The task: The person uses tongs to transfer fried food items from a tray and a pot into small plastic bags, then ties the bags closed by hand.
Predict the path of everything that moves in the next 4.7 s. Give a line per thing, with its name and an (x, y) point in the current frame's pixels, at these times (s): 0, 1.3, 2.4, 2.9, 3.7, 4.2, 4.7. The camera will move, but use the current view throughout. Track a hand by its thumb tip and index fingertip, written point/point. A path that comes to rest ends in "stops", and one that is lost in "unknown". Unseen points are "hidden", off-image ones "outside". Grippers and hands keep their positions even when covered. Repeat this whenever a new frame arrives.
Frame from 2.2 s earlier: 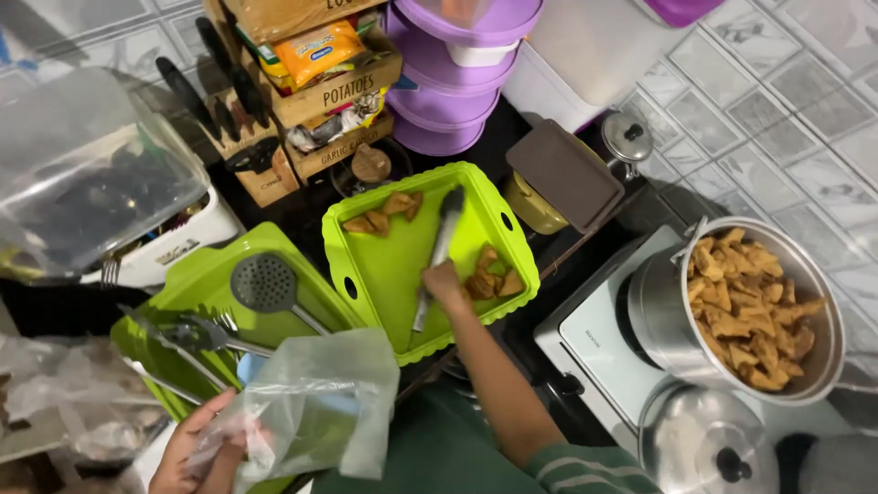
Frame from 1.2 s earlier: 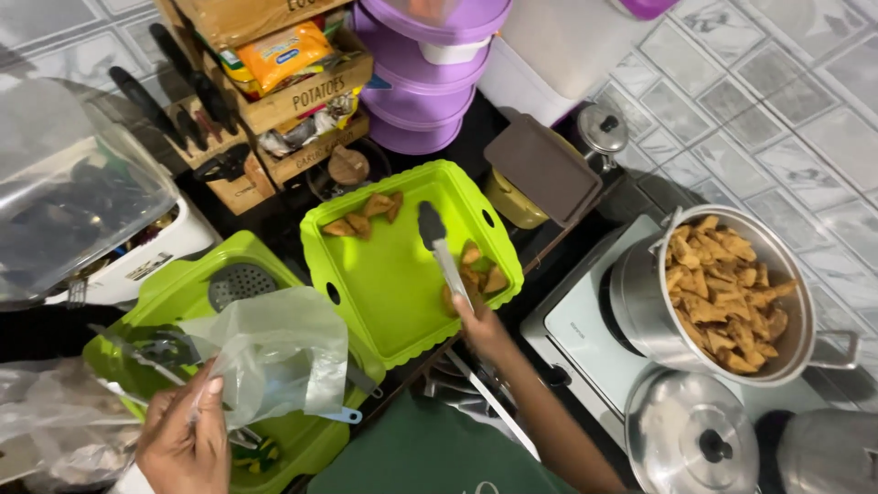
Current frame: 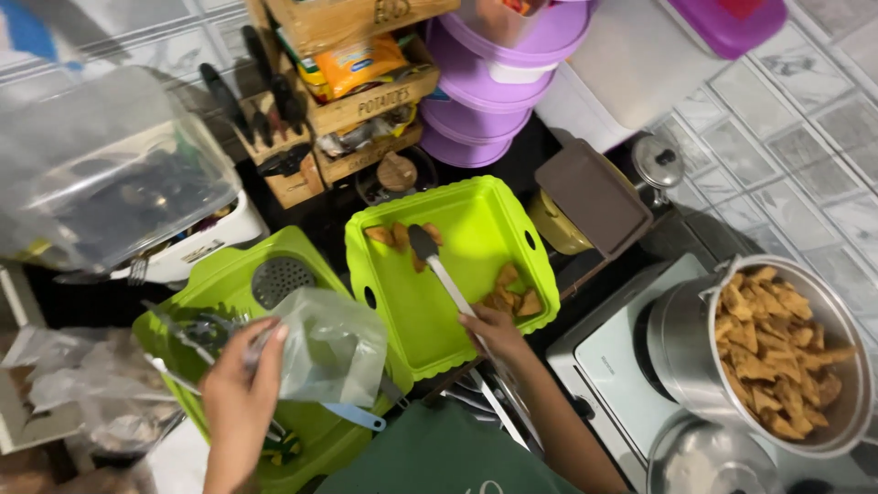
metal tongs with black tips: (457, 295) (404, 347) (448, 281) (434, 281) (438, 378) (403, 349) (562, 321)
small clear plastic bag: (327, 349) (346, 329) (329, 351) (316, 363) (324, 343) (345, 329) (378, 320)
clump of fried tofu pieces: (388, 236) (388, 236) (388, 236) (396, 242) (330, 364) hidden hidden
left hand: (281, 342)/(275, 323) (294, 298)/(305, 293) (280, 326)/(298, 306) (277, 326)/(296, 308) (281, 313)/(295, 287) (294, 305)/(305, 282) (338, 282)/(349, 251)
right hand: (458, 318)/(458, 314) (403, 387)/(418, 324) (449, 311)/(480, 276) (439, 309)/(455, 283) (472, 405)/(447, 385) (432, 390)/(427, 335) (576, 370)/(599, 323)

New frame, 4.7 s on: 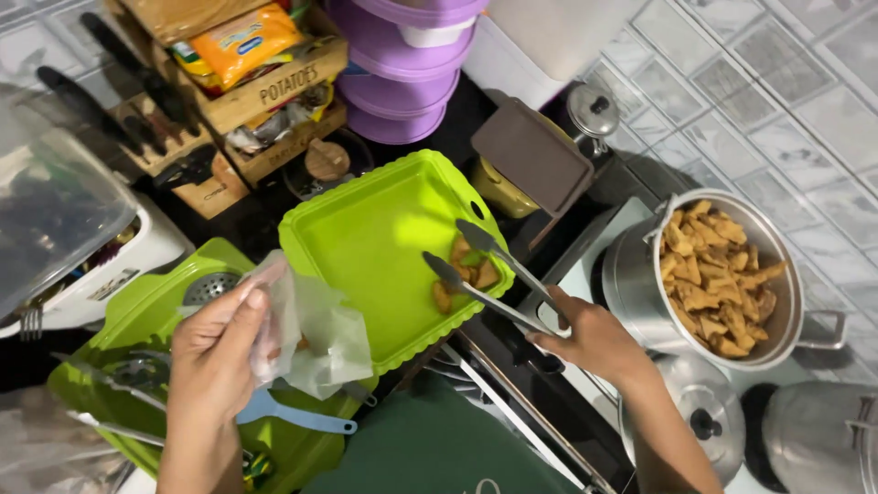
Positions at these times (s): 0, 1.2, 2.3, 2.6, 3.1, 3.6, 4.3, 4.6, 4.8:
metal tongs with black tips: (514, 291) (474, 321) (474, 317) (460, 336) (452, 335) (466, 319) (440, 347) (440, 348) (449, 341)
small clear plastic bag: (313, 332) (319, 340) (313, 338) (309, 337) (305, 340) (301, 341) (299, 345) (290, 350) (289, 351)
clump of fried tofu pieces: (446, 291) (426, 298) (404, 303) (400, 302) (387, 314) (372, 322) (372, 322) (370, 333) (367, 329)
left hand: (257, 301)/(267, 263) (259, 312)/(271, 279) (246, 316)/(254, 282) (244, 316)/(253, 282) (239, 319)/(247, 283) (236, 318)/(245, 282) (232, 324)/(238, 289) stops
right hand: (532, 338)/(550, 286) (496, 357)/(503, 314) (497, 348)/(495, 329) (479, 376)/(493, 327) (477, 368)/(478, 343) (486, 358)/(495, 326) (459, 381)/(465, 334) (470, 377)/(467, 342) (473, 365)/(469, 340)

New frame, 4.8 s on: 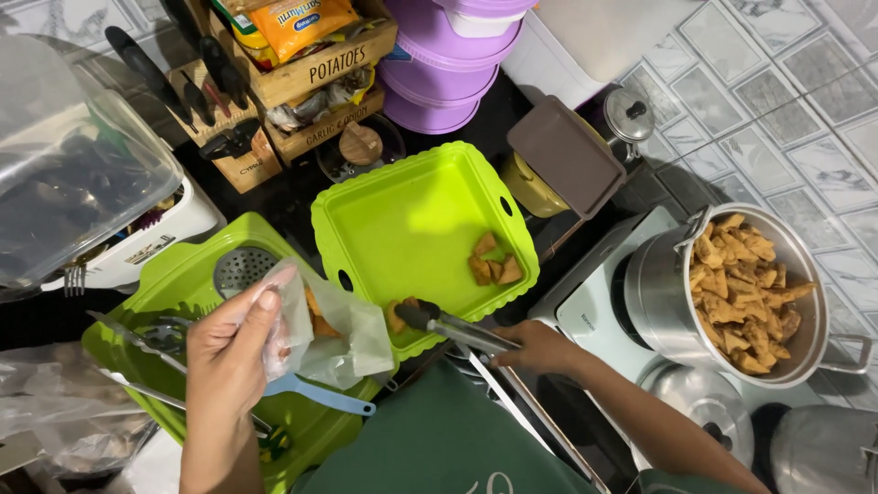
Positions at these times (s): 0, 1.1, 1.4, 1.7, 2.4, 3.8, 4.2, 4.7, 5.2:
metal tongs with black tips: (469, 335) (425, 327) (548, 296) (551, 302) (536, 292) (539, 292) (522, 278) (525, 266) (495, 305)
small clear plastic bag: (327, 329) (369, 306) (408, 256) (418, 258) (413, 259) (411, 255) stops
clump of fried tofu pieces: (497, 270) (497, 270) (497, 270) (497, 270) (497, 270) (491, 248) (467, 213) (407, 256) hidden
left hand: (271, 298)/(277, 264) (335, 283)/(351, 255) (359, 223)/(371, 189) (374, 233)/(382, 216) (364, 237)/(374, 216) (364, 231)/(373, 212) (369, 232)/(374, 209) (355, 231)/(359, 208) (367, 225)/(369, 202)
right hand: (493, 360)/(489, 336) (457, 368)/(452, 309) (588, 366)/(590, 300) (565, 340)/(580, 307) (548, 321)/(561, 292) (563, 320)/(562, 298) (551, 329)/(548, 283) (546, 329)/(548, 284) (512, 338)/(520, 308)

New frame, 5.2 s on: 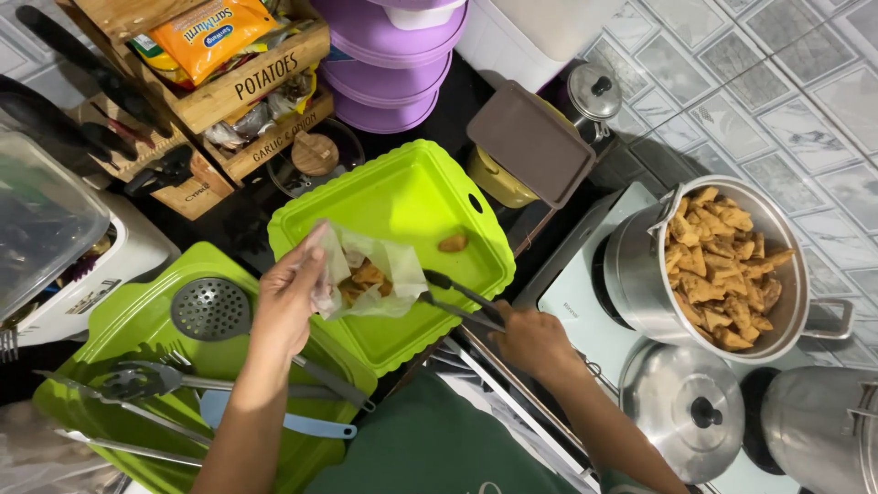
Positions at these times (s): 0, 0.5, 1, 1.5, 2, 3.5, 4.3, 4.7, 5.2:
metal tongs with black tips: (473, 306) (493, 280) (516, 271) (504, 276) (471, 266) (765, 359) (763, 375) (757, 403) (663, 384)
small clear plastic bag: (368, 274) (369, 274) (370, 273) (369, 273) (371, 275) (438, 252) (592, 305) (636, 329) (635, 323)
fried tofu piece: (421, 287) (404, 236) hidden hidden hidden hidden hidden hidden hidden
fried tofu piece: hidden hidden hidden hidden hidden hidden (724, 293) (720, 306) (636, 327)
left hand: (320, 249)/(321, 223) (321, 250)/(322, 227) (320, 252)/(321, 226) (319, 253)/(320, 227) (322, 253)/(325, 227) (414, 220)/(419, 198) (586, 264)/(590, 234) (634, 297)/(633, 282) (638, 294)/(629, 277)
right hand: (493, 339)/(499, 307) (531, 337)/(530, 299) (537, 313)/(540, 268) (526, 308)/(526, 283) (504, 323)/(511, 273) (766, 399)/(803, 367) (778, 426)/(786, 404) (767, 456)/(770, 426) (687, 448)/(702, 409)

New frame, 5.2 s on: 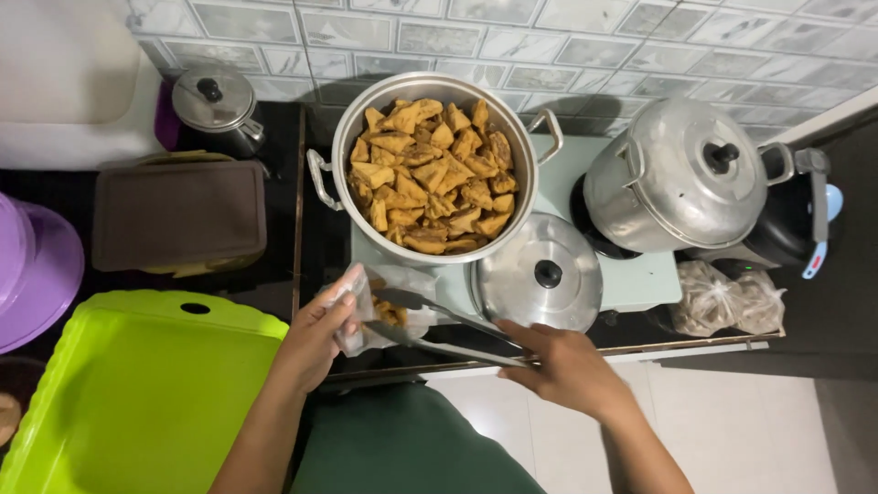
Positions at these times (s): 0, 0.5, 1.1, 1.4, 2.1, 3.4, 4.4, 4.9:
metal tongs with black tips: (453, 333) (520, 239) (480, 216) (499, 227) (462, 305) (498, 262) (478, 225) (489, 255)
fried tofu piece: (431, 174) (431, 174) (431, 174) (440, 177) (374, 285) hidden hidden hidden
left hand: (350, 295)/(355, 268) (347, 300)/(348, 270) (346, 300)/(348, 269) (344, 300)/(347, 271) (343, 281)/(344, 254) stops
right hand: (502, 374)/(498, 322) (544, 281)/(561, 241) (500, 257)/(520, 217) (521, 270)/(536, 232) (509, 343)/(503, 294) (532, 306)/(532, 266) (507, 258)/(503, 218) (519, 297)/(526, 252)

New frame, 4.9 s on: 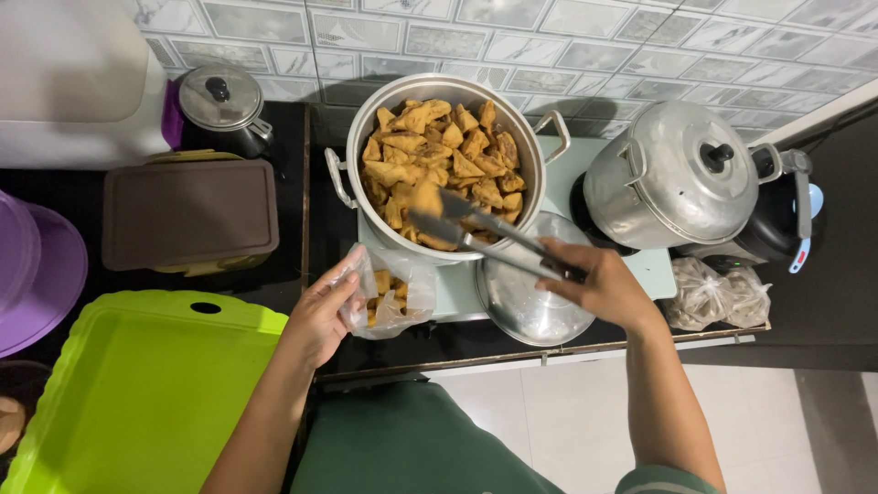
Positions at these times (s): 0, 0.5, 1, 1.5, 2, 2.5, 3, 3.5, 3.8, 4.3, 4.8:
metal tongs with black tips: (505, 247) (501, 271) (503, 225) (510, 267) (502, 323) (516, 227) (496, 217) (510, 278) (506, 275) (505, 191) (492, 187)
fried tofu piece: hidden hidden (444, 199) (416, 242) (413, 307) hidden hidden hidden hidden hidden hidden
fried tofu piece: hidden hidden hidden hidden hidden (410, 195) (409, 195) (420, 256) (393, 288) hidden hidden
right hand: (536, 287)/(541, 244) (536, 316)/(532, 266) (537, 260)/(535, 225) (554, 310)/(548, 270) (535, 349)/(520, 311) (556, 249)/(539, 218) (538, 224)/(511, 203) (555, 301)/(542, 264) (535, 309)/(525, 261) (533, 227)/(530, 185) (526, 222)/(526, 190)

